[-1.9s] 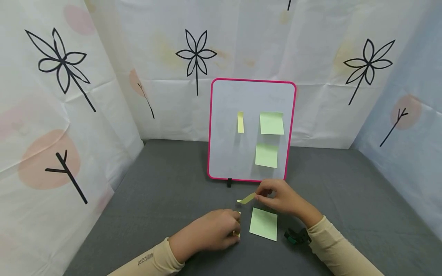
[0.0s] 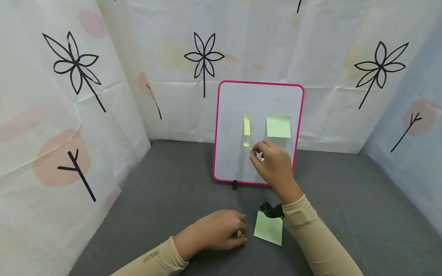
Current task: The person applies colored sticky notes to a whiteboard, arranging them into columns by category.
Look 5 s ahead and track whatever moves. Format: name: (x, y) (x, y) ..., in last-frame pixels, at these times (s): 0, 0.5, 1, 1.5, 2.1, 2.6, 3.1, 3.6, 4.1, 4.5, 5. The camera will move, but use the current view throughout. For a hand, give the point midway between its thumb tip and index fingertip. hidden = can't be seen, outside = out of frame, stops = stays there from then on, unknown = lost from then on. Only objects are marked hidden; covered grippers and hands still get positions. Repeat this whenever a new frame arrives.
narrow yellow sticky note: (248, 146) (248, 149) (247, 150) (247, 151) (247, 152) (247, 154) stops
left hand: (243, 242) (240, 232) (239, 211) (235, 172) (237, 158) (240, 158) (240, 158) (239, 160) stops
right hand: (254, 153) (253, 154) (252, 156) (251, 157) (250, 159) (248, 161) (248, 163) (251, 155) (249, 151) stops

